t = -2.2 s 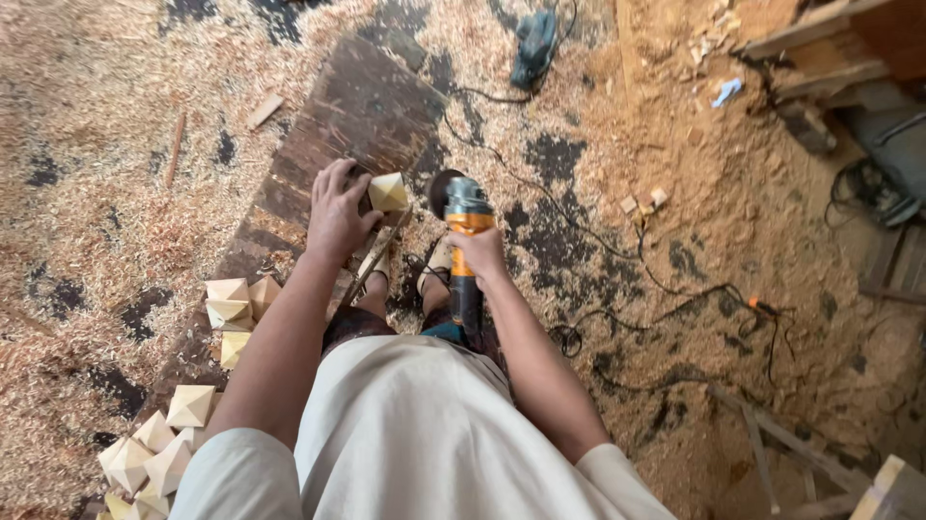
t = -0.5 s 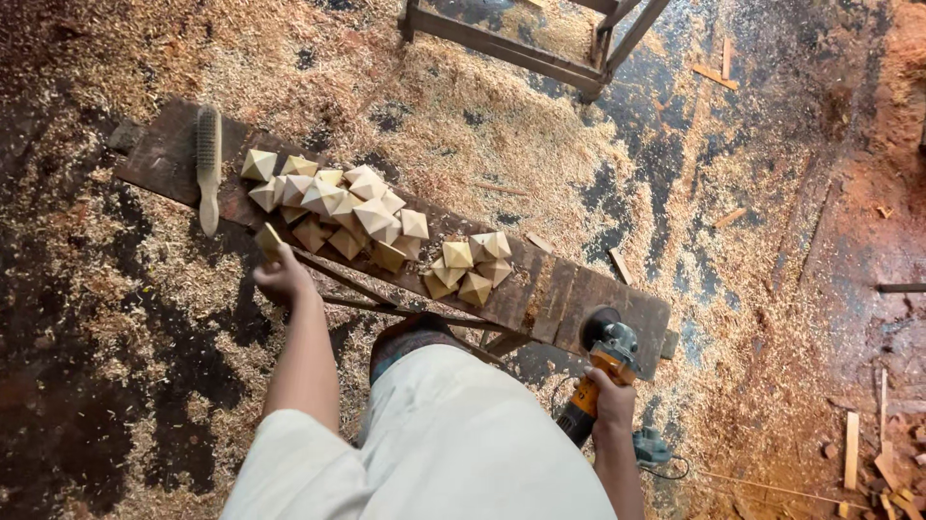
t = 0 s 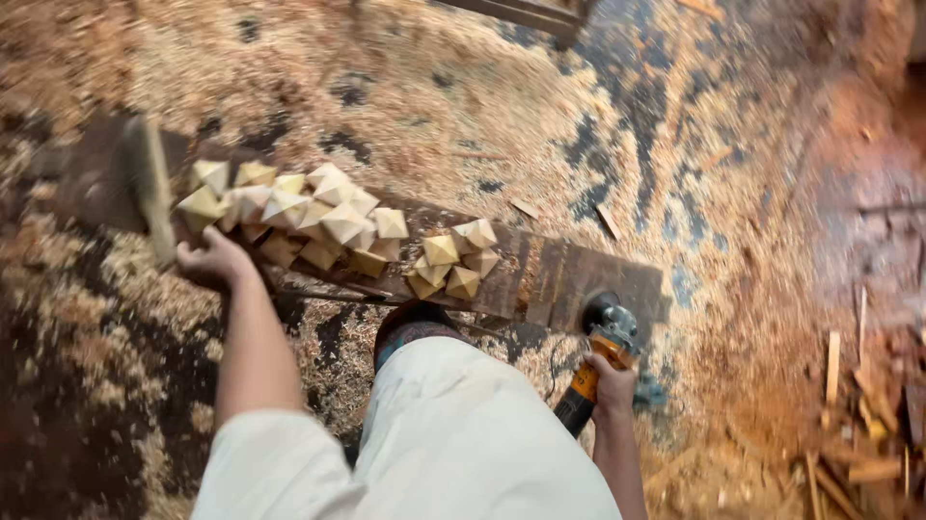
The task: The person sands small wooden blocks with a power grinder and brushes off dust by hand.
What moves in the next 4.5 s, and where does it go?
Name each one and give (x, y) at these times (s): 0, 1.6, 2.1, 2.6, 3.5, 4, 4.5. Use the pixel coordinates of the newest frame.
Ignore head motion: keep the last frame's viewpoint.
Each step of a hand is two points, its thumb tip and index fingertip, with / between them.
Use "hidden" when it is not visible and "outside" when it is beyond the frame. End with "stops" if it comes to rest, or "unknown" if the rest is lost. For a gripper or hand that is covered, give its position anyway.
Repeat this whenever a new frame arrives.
orange and black angle grinder: (599, 361) (553, 369) (535, 386) (538, 373) (538, 399) stops
left hand: (212, 226)/(194, 232) (549, 332)/(562, 316) unknown
right hand: (590, 356)/(596, 348) (540, 361)/(533, 364) (531, 375)/(527, 376) (540, 361)/(534, 357) (556, 395)/(538, 380) stops

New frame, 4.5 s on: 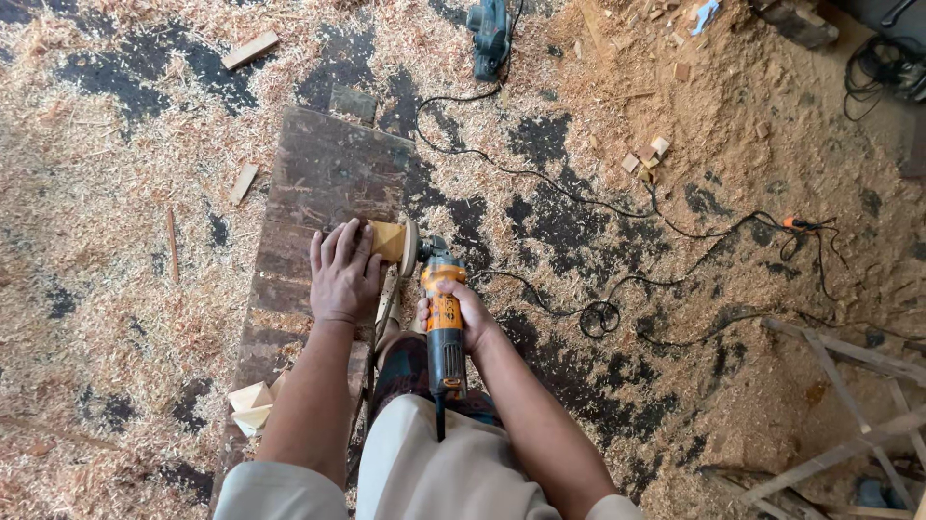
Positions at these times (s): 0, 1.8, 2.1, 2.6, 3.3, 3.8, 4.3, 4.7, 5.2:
orange and black angle grinder: (443, 303) (528, 291) (478, 278) (455, 293) (457, 292) (453, 293) (475, 292) (486, 288) (462, 286)
pyramid-shaped wooden block: (385, 241) hidden (376, 257) (374, 262) (384, 251) (382, 248) (378, 241) (377, 238) (389, 249)
left hand: (379, 255)/(368, 223) (474, 270)/(464, 235) (388, 273)/(363, 242) (375, 280)/(363, 239) (384, 266)/(374, 230) (381, 261)/(373, 223) (384, 250)/(358, 214) (393, 259)/(350, 211) (390, 268)/(376, 226)
right hand: (440, 285)/(422, 290) (530, 274)/(522, 276) (484, 256)/(473, 260) (444, 271)/(438, 280) (447, 273)/(433, 280) (444, 272)/(429, 277) (468, 277)/(452, 277) (478, 274)/(465, 276) (453, 272)/(442, 277)

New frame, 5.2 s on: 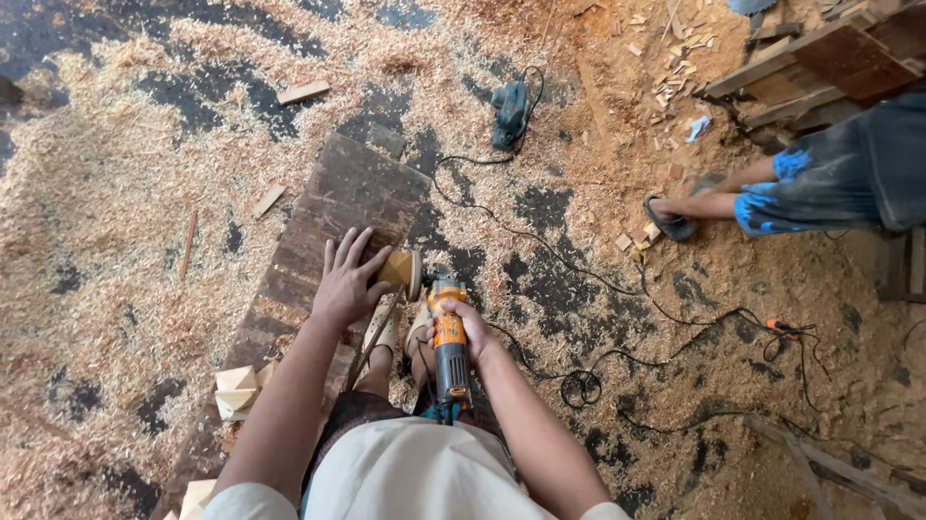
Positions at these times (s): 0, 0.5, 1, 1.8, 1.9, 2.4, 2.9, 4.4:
orange and black angle grinder: (449, 324) (449, 323) (460, 312) (471, 318) (469, 316) (459, 315) (460, 304) (452, 294)
pyramid-shaped wooden block: (395, 267) (398, 272) (398, 266) (392, 253) (394, 250) (406, 262) (399, 262) (404, 249)
left hand: (392, 285)/(390, 245) (394, 288)/(393, 247) (389, 280)/(389, 242) (401, 279)/(376, 231) (400, 276)/(377, 236) (395, 279)/(396, 246) (398, 283)/(389, 244) (400, 269)/(395, 231)
right hand: (443, 307)/(430, 313) (445, 305)/(430, 308) (454, 288)/(443, 299) (471, 297)/(458, 308) (468, 298)/(455, 306) (454, 298)/(441, 304) (449, 303)/(448, 295) (438, 299)/(451, 291)

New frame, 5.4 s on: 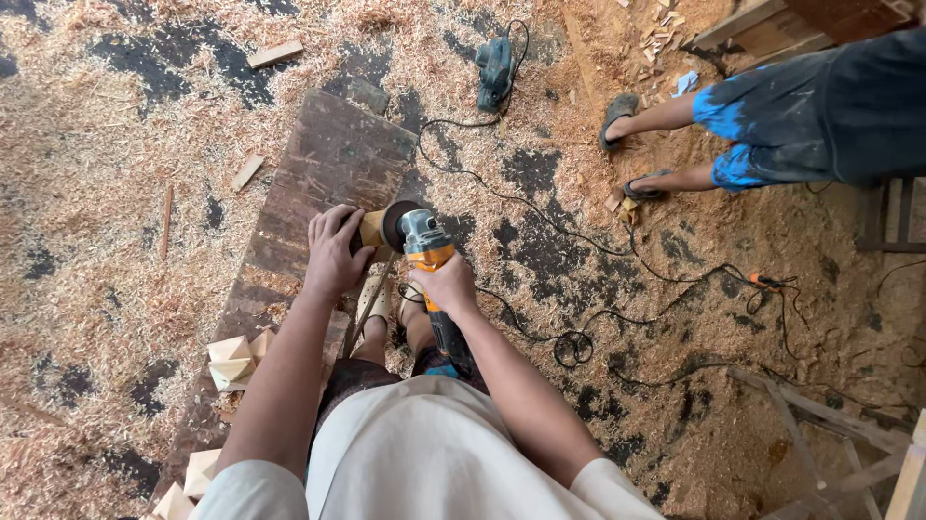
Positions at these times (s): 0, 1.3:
orange and black angle grinder: (431, 270) (450, 270)

